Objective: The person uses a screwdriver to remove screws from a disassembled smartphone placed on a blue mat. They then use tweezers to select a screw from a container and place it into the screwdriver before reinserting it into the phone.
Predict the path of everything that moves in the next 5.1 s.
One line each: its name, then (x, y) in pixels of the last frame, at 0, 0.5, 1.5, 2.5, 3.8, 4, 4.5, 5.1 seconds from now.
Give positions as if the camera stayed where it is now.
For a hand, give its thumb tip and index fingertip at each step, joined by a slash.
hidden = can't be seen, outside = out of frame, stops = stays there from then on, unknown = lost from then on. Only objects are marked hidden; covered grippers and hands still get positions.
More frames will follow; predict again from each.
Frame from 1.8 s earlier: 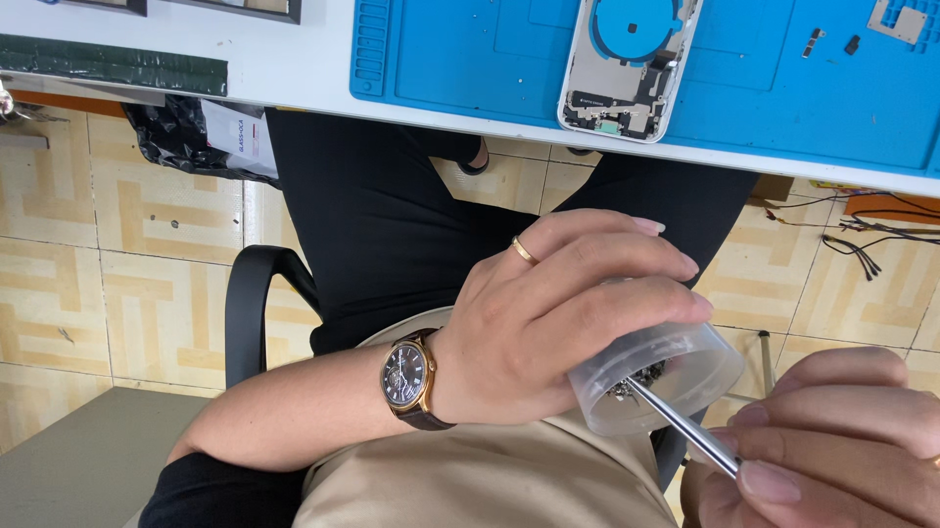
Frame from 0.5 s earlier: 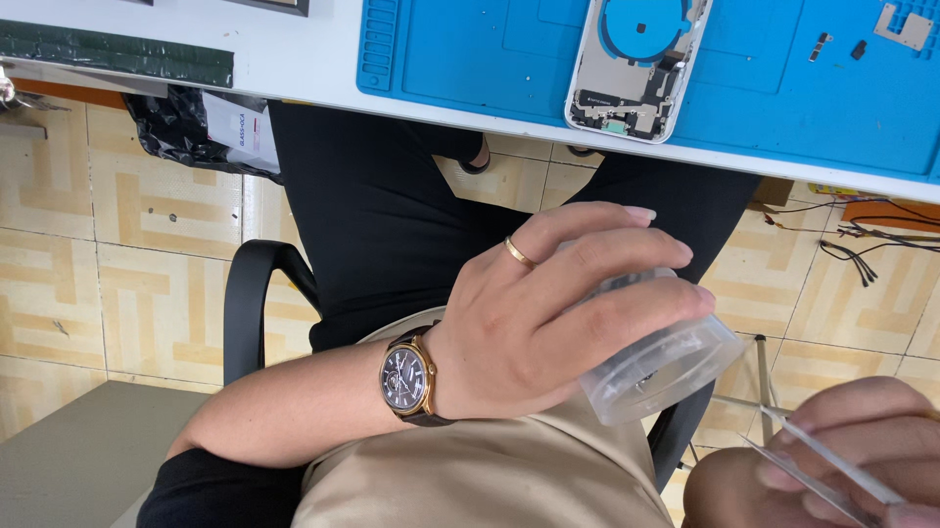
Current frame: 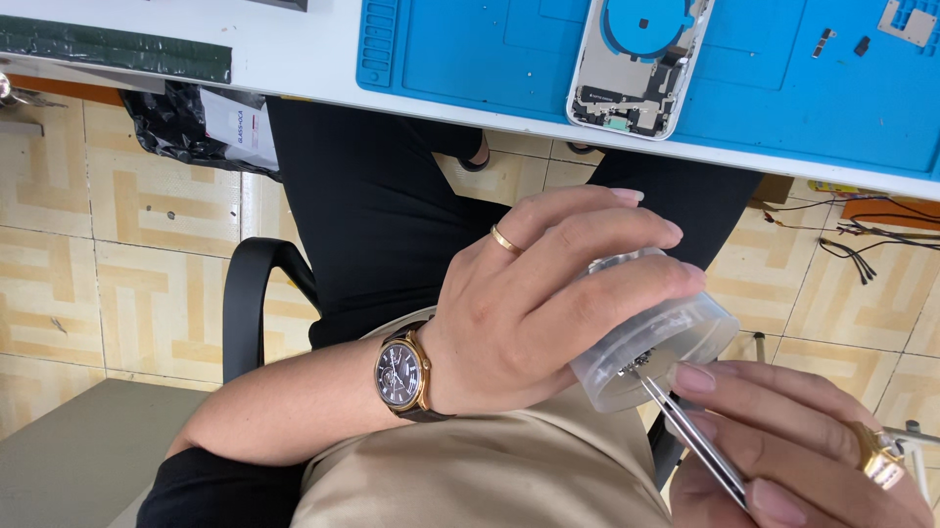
clear plastic container of screws: (646, 334) (645, 334) (642, 337) (626, 335) (651, 355) (646, 348) (640, 353) (619, 341)
metal tweezers: (708, 453) (682, 439) (699, 446) hidden hidden (856, 472) (857, 506) (803, 492)
left hand: (669, 290)/(682, 275) (659, 279)/(683, 277) (656, 279)/(680, 279) (681, 321)/(680, 315) (676, 296)/(694, 285) (667, 304)/(683, 278) (670, 315)/(686, 303) (679, 331)/(683, 347)
right hand: (732, 448)/(715, 449) (704, 471)/(681, 416) (714, 458)/(700, 431) (730, 491)/(742, 505) (850, 475)/(772, 403) (875, 503)/(782, 418) outside/(840, 505) (836, 485)/(799, 466)

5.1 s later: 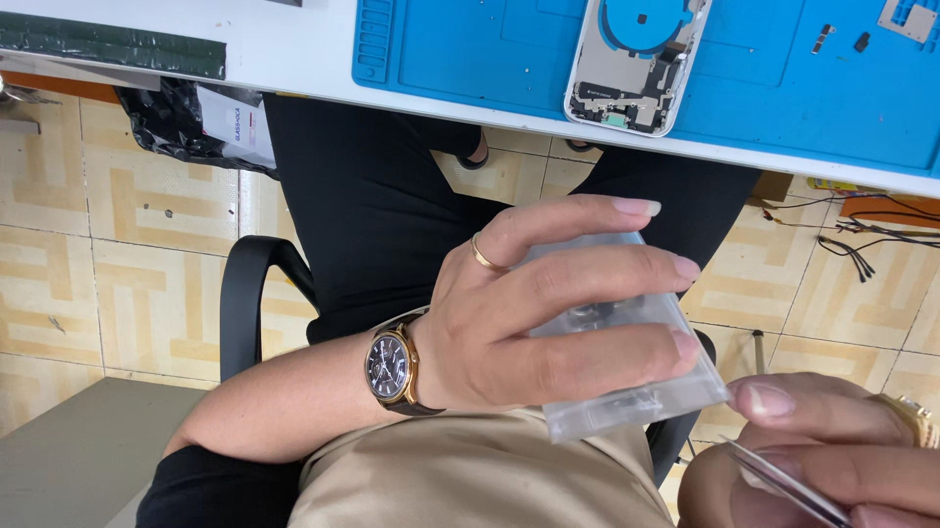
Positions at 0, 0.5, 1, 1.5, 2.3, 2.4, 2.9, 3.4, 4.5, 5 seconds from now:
clear plastic container of screws: (617, 340) (620, 346) (623, 333) (587, 276) (562, 206) (568, 214) (588, 249) (590, 256) (598, 246) (601, 256)
metal tweezers: (801, 491) (746, 464) (709, 427) (666, 402) (671, 291) (682, 284) (741, 347) (734, 321) (731, 335) (748, 272)
left hand: (677, 330)/(681, 346) (686, 334)/(682, 360) (689, 322)/(692, 342) (630, 259)/(626, 204) (605, 231)/(593, 138) (605, 243)/(609, 167) (594, 331)/(644, 185) (598, 330)/(647, 196) (614, 315)/(647, 182) (623, 304)/(645, 198)
right hand: (833, 484)/(797, 465) (751, 470)/(807, 491) (695, 479)/(728, 430) (672, 458)/(691, 415) (611, 287)/(614, 255) (611, 262)/(605, 258) (727, 337)/(684, 361) (720, 377)/(669, 296) (751, 382)/(732, 325) (697, 263)/(681, 257)

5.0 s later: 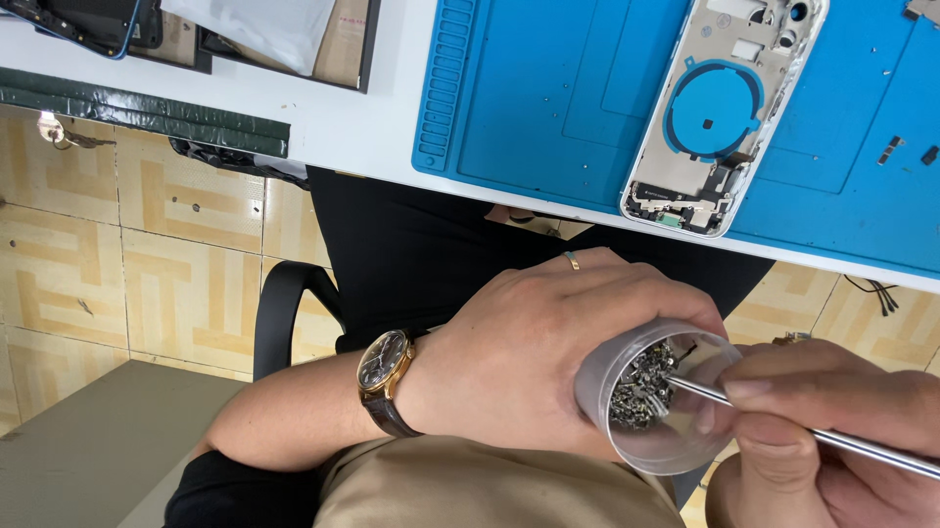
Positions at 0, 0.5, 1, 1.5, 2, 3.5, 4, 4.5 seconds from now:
metal tweezers: (808, 430) (771, 465) (819, 419) (826, 443) (761, 481) (762, 474) (719, 471) (720, 468)
left hand: (684, 455)/(708, 336) (682, 472)/(716, 337) (686, 432)/(696, 328) (673, 457)/(701, 328) (679, 463)/(709, 328) (679, 458)/(675, 331) stops
right hand: (757, 413)/(736, 389) (762, 472)/(734, 449) (737, 387)/(743, 378) (781, 443)/(784, 397) outside/(776, 477) (776, 481)/(754, 433) (730, 520)/(711, 481) (722, 510)/(712, 479)

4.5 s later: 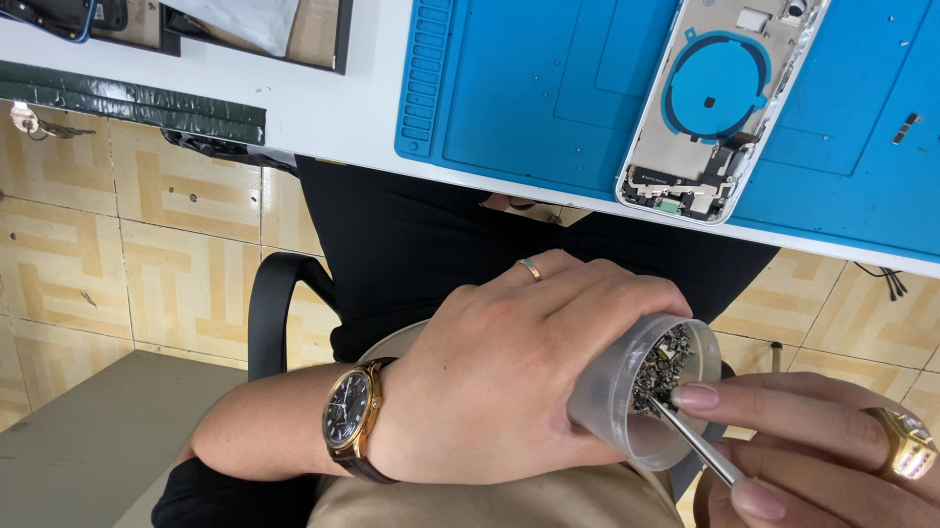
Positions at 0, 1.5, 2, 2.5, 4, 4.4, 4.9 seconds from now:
clear plastic container of screws: (646, 390) (240, 92) (246, 84) (253, 74) stops
left hand: (681, 454)/(676, 323) (329, 131)/(164, 58) unknown

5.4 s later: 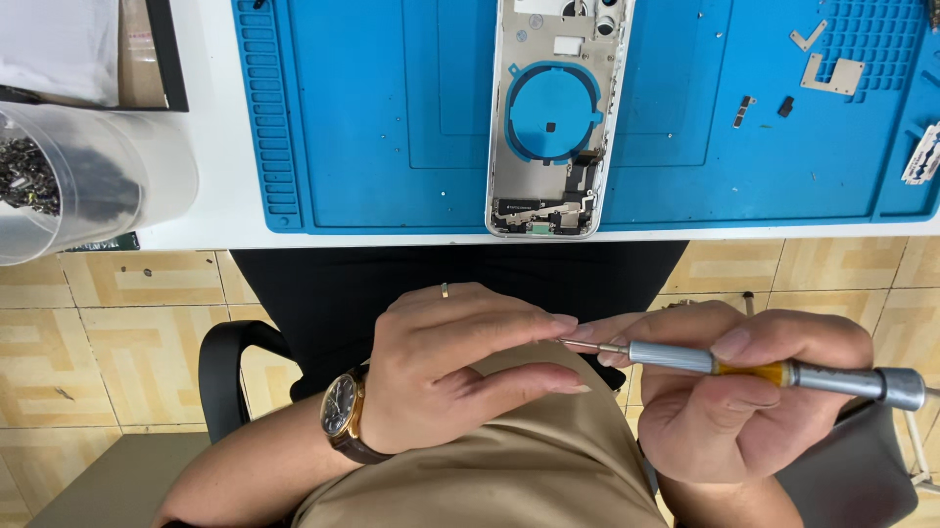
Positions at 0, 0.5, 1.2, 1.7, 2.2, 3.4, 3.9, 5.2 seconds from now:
grey and yellow precision screwdriver: (752, 370) (766, 378) (796, 323) (719, 367) (675, 417) (681, 452) (667, 455) (639, 259)
left hand: (578, 396)/(567, 329) (562, 364)/(567, 350) (605, 343)/(613, 319) (560, 359)/(553, 342) (527, 395)/(520, 380) (478, 437)/(483, 415) (481, 434)/(490, 421) (458, 307)/(436, 276)
right hand: (763, 387)/(743, 347) (792, 392)/(769, 350) (835, 338)/(786, 318) (669, 373)/(704, 352) (657, 412)/(657, 394) (688, 472)/(605, 399) (690, 499)/(661, 427) (597, 265)/(635, 239)

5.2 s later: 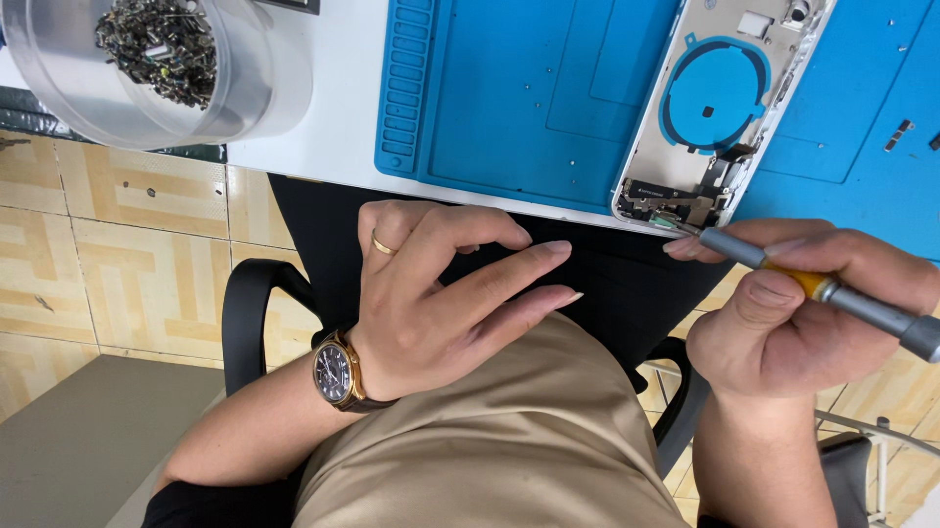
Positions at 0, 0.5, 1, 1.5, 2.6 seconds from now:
grey and yellow precision screwdriver: (801, 277) (778, 268) (719, 243) (722, 247) (736, 258)
left hand: (573, 293)/(564, 257) (621, 258)/(596, 210) (626, 211)/(619, 197) (620, 220)/(620, 194) (629, 231)/(624, 198)
right hand: (759, 276)/(786, 255) (721, 268)/(747, 243) (693, 268)/(731, 231) (698, 272)/(736, 244) (711, 302)/(704, 245)

